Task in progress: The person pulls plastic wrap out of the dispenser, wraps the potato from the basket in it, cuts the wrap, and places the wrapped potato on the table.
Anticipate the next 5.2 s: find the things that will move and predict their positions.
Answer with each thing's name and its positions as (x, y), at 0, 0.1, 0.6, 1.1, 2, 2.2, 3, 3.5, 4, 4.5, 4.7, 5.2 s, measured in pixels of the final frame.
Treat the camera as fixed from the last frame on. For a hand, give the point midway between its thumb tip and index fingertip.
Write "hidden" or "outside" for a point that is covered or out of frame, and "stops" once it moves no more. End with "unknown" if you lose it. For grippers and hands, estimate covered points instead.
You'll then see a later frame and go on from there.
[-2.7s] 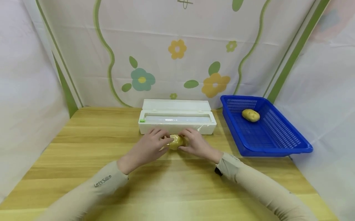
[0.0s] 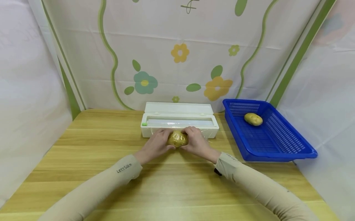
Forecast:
clear plastic wrap sheet: (178, 134) (178, 134) (177, 134) (175, 133) (176, 133) (175, 134) (176, 135) (170, 137) (164, 139) stops
left hand: (174, 141) (174, 141) (175, 140) (172, 139) (170, 143) (170, 144) (172, 144) (161, 132) (150, 125) stops
right hand: (181, 141) (181, 142) (180, 141) (181, 140) (180, 142) (180, 142) (181, 143) (182, 142) (175, 132) (152, 121) (149, 120) (144, 123)

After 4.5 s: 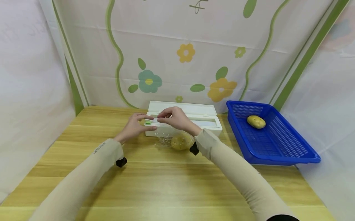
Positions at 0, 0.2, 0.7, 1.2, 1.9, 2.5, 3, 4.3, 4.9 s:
clear plastic wrap sheet: (174, 139) (174, 139) (174, 139) (174, 139) (174, 139) (174, 139) (174, 139) (174, 139) (184, 136)
green slide cutter: (148, 122) (148, 122) (147, 122) (147, 123) (153, 123) (158, 124) (190, 126) (220, 127) (219, 126)
right hand: (157, 120) (153, 119) (148, 122) (148, 123) (153, 125) (160, 125) (193, 126) (223, 134) (215, 134)

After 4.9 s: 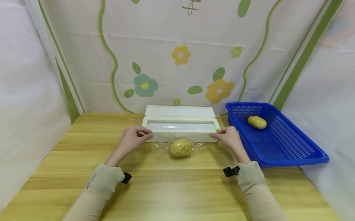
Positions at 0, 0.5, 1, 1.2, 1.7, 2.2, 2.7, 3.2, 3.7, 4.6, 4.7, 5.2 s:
clear plastic wrap sheet: (180, 144) (181, 143) (179, 143) (179, 144) (178, 147) (178, 146) (176, 151) (176, 152) (179, 150) (180, 151) stops
left hand: (151, 136) (151, 136) (151, 137) (151, 137) (152, 136) (152, 136) (154, 139) (159, 144) (162, 148) (165, 153) stops
right hand: (214, 137) (215, 135) (213, 138) (212, 135) (213, 137) (209, 135) (207, 142) (202, 145) (201, 150) (199, 152) (199, 153) (200, 155)

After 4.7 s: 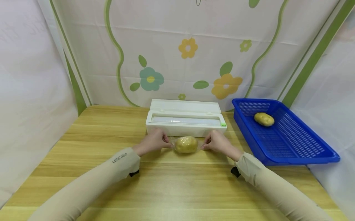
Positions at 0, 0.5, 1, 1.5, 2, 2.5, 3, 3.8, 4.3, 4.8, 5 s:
yellow potato: (186, 144) (186, 143) (192, 158) (190, 161) (188, 159) (183, 156) stops
clear plastic wrap sheet: (186, 144) (186, 143) (191, 157) (190, 159) (187, 159) (186, 162) (184, 163) (183, 163) (184, 159) stops
left hand: (169, 147) (168, 146) (168, 141) (178, 147) (173, 136) (177, 155) (176, 162) (178, 175) (180, 175) (185, 166) (184, 163)
right hand: (203, 149) (205, 150) (207, 152) (197, 153) (191, 158) (189, 164) (193, 165) (188, 181) (188, 170) (188, 166) (188, 164)

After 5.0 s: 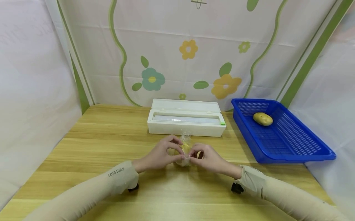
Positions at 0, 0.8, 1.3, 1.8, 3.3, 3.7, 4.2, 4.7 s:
left hand: (184, 159) (183, 152) (184, 158) (184, 157) (184, 157) (181, 156) (172, 147) (176, 151)
right hand: (188, 161) (184, 157) (185, 156) (184, 152) (184, 151) (183, 152) (182, 149) (183, 146)

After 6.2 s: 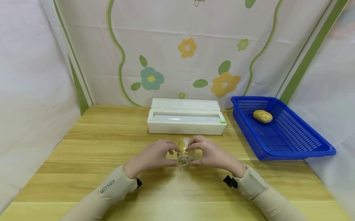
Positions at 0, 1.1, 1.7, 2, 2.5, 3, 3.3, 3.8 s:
left hand: (179, 160) (184, 153) (188, 151) (188, 149) (187, 148) (186, 153) (185, 157) (185, 152)
right hand: (188, 160) (188, 152) (193, 151) (190, 151) (189, 151) (190, 154) (190, 152) (190, 151)

